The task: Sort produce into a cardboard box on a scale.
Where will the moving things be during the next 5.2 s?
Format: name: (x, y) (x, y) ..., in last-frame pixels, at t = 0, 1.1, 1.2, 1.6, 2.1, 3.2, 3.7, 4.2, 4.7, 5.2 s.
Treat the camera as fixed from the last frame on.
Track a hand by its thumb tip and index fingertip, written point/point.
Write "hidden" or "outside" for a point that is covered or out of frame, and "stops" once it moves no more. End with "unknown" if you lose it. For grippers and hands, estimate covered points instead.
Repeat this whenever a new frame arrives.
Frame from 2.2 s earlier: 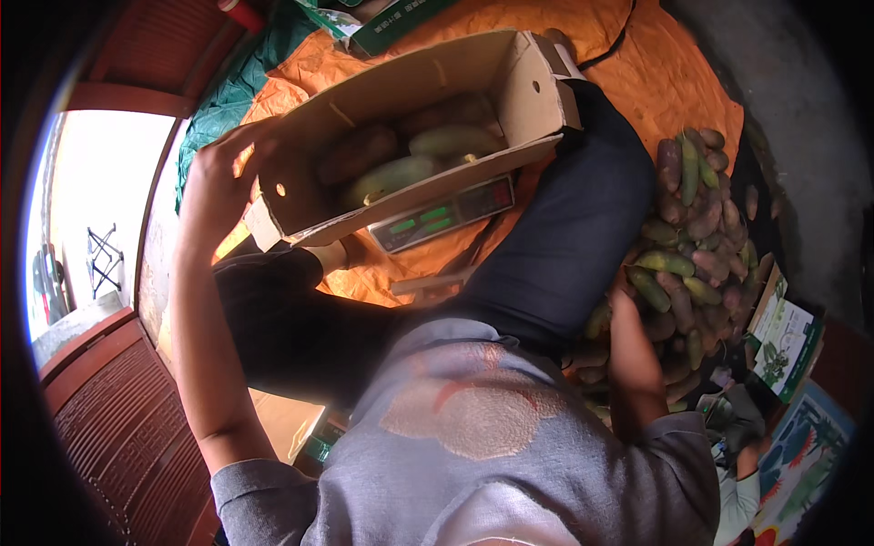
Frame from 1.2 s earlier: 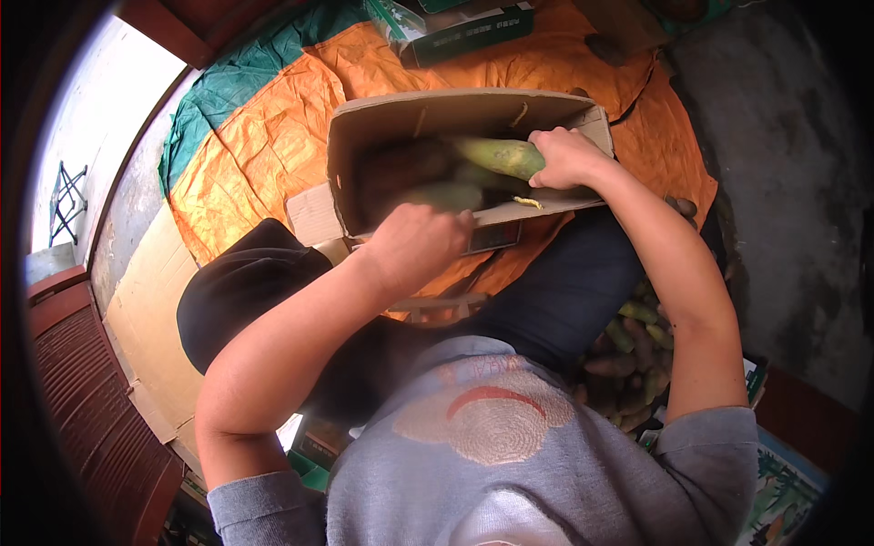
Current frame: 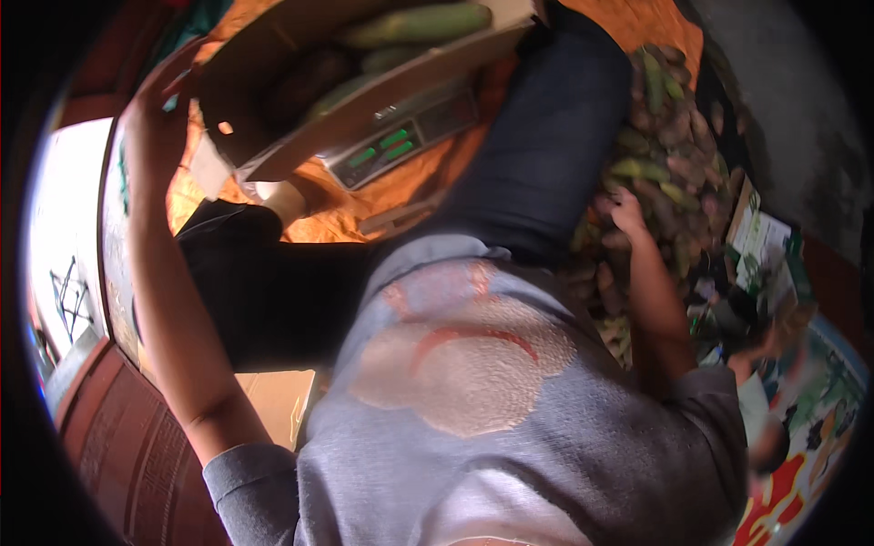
open cardboard box with yellow rope handles: (362, 75) (362, 75) (362, 75) (362, 75) (362, 75) (362, 75) (362, 75) (362, 75) (353, 37) (327, 37)
long purplish-brown radish: hidden (562, 278) (565, 279) (598, 237) (694, 21) (393, 53) stops
left hand: (201, 69)/(205, 38) (138, 115)/(141, 100) (136, 115)/(140, 98) (127, 72)/(129, 57) (171, 38)/(175, 23) (171, 71)/(166, 45) (165, 66)/(159, 40) (168, 52)/(165, 23) (223, 41)/(224, 22) (214, 60)/(221, 57)
right hand: (610, 198)/(614, 189) (584, 288)/(585, 265) (581, 289)/(582, 264) (600, 252)/(614, 228) (712, 61)/(734, 39) (665, 9)/(656, 2) (684, 27)/(664, 9) (635, 11)/outside (500, 48)/(485, 27) (474, 9)/(472, 12)

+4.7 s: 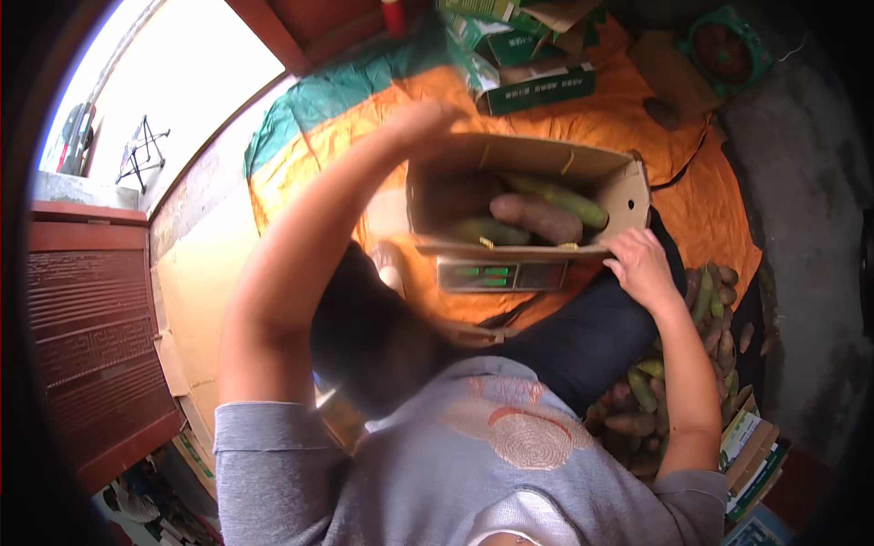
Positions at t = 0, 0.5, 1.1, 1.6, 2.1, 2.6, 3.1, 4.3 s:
open cardboard box with yellow rope handles: (526, 195) (515, 189) (285, 163) (232, 378) (220, 408) stops
green and white radish gift box: hidden hidden hidden hidden outside outside outside (547, 109)
left hand: (456, 138)/(460, 119) (434, 139)/(437, 139) (212, 168)/(215, 166) (181, 362)/(181, 359) (193, 364)/(179, 335) (346, 55)/(284, 13) (386, 61)/(344, 24) (298, 62)/(307, 54)
right hand: (611, 261)/(610, 244) (610, 231)/(609, 233) (384, 110)/(384, 109) (297, 374)/(300, 374) (394, 188)/(371, 170) (601, 32)/(605, 2) outside (717, 37)/(701, 23)

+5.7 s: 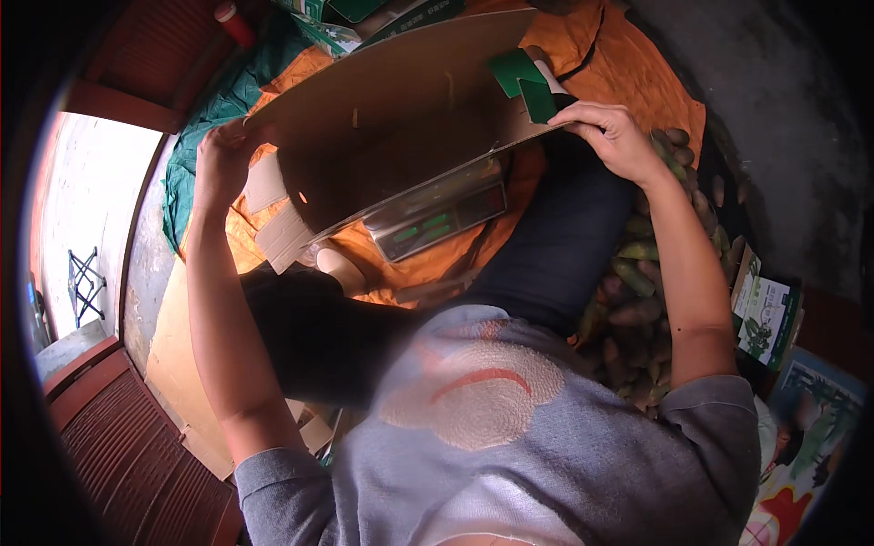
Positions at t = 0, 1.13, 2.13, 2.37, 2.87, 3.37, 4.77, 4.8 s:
green and white radish gift box: (403, 136) (405, 146) (405, 146) (405, 146) (405, 146) (408, 153) (418, 154) (407, 150)
thick brown radish: hidden (618, 358) (609, 351) (609, 350) (690, 215) (408, 109) hidden hidden
left hand: (263, 129)/(266, 124) (201, 127)/(209, 117) (188, 145)/(194, 135) (182, 148)/(188, 139) (200, 104)/(211, 88) (299, 115)/(292, 115) (293, 119)/(297, 100) (284, 121)/(291, 98)
right hand: (576, 124)/(555, 120) (619, 322)/(624, 316) (623, 331)/(630, 353) (620, 326)/(634, 348) (692, 232)/(715, 227) (479, 136)/(439, 61) (608, 91)/(592, 63) (639, 115)/(628, 90)

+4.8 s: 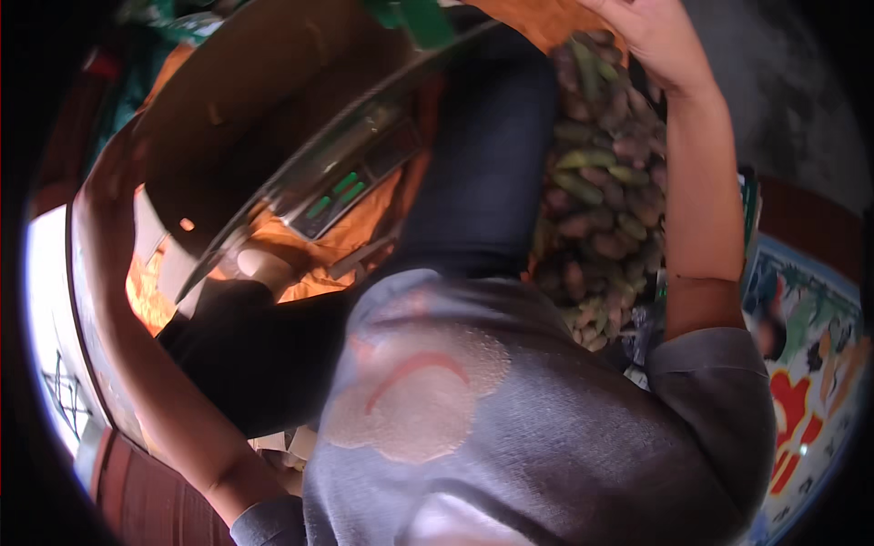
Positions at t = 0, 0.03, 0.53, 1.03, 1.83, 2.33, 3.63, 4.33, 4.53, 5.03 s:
dull green radish: (530, 229) (530, 229) (530, 229) (517, 217) (551, 164) outside hidden hidden hidden hidden
stubby brown radish: (512, 290) (512, 290) (512, 290) (512, 290) hidden hidden hidden hidden hidden (577, 117)
left hand: (133, 154)/(132, 128) (124, 162)/(125, 130) (58, 206)/(67, 180) (69, 286)/(74, 272) (53, 220)/(62, 194) (138, 135)/(133, 125) (71, 182)/(80, 149) (72, 212)/(74, 209) (70, 225)/(75, 216) (73, 171)/(79, 149)
right hand: outside (566, 8)/outside (554, 225)/(556, 218) (512, 216)/(532, 200) (554, 165)/(571, 158) unknown

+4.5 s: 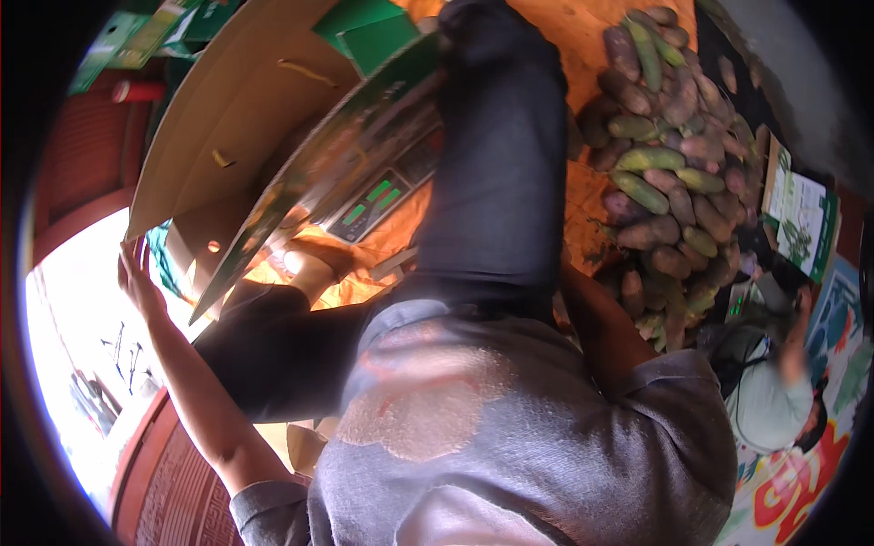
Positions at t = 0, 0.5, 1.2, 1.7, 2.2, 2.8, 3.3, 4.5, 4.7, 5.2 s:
stubby brown radish: hidden (630, 112) (232, 165) (341, 135) (372, 129) stops
green and white radish gift box: hidden hidden hidden hidden hidden (633, 75) (632, 61) outside outside outside
left hand: (121, 249)/(128, 237) (109, 227)/(113, 205) (217, 296)/(214, 278) (220, 311)/(232, 273) (215, 311)/(229, 267) (85, 260)/(86, 231) (101, 243)/(102, 221) (129, 193)/(131, 175) (131, 196)/(131, 180) (128, 208)/(133, 185)
right hand: (534, 234)/(543, 222) (607, 123)/(640, 93) (237, 182)/(173, 174) (349, 140)/(325, 130) (154, 56)/(143, 26) (695, 131)/(699, 125) (614, 152)/(628, 102) outside outside outside

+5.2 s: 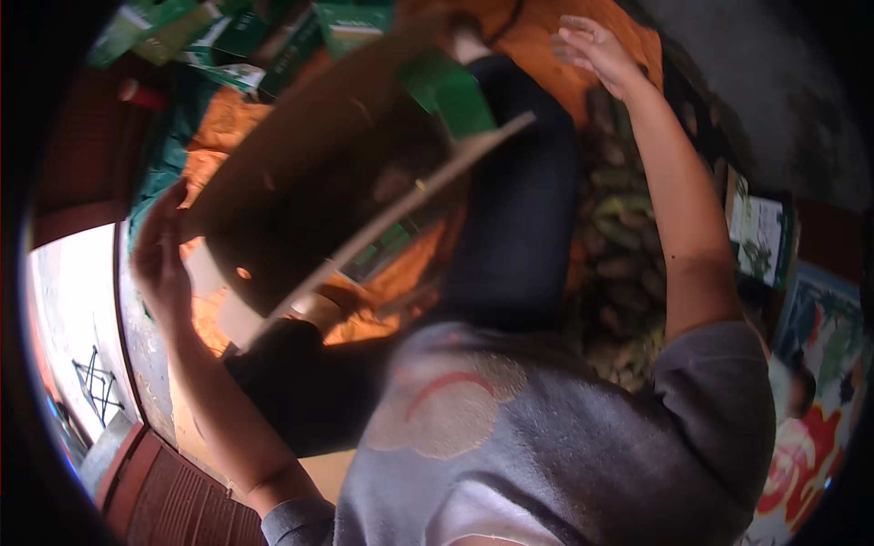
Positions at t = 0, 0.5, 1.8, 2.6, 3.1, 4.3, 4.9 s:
green and white radish gift box: (348, 184) (348, 184) (323, 192) (323, 205) (349, 199) (354, 184) (345, 185)
green radish with a root tail: hidden hidden (680, 42) (367, 158) stops
left hand: (171, 209)/(178, 185) (123, 230)/(144, 198) (192, 209)/(189, 195) (186, 210)/(183, 201) (168, 211)/(173, 184) (177, 219)/(177, 200) (180, 210)/(183, 191)
right hand: (558, 32)/(560, 23) (566, 240)/(572, 237) (663, 67)/(662, 10) (335, 170)/(294, 163) (627, 91)/(622, 73) unknown

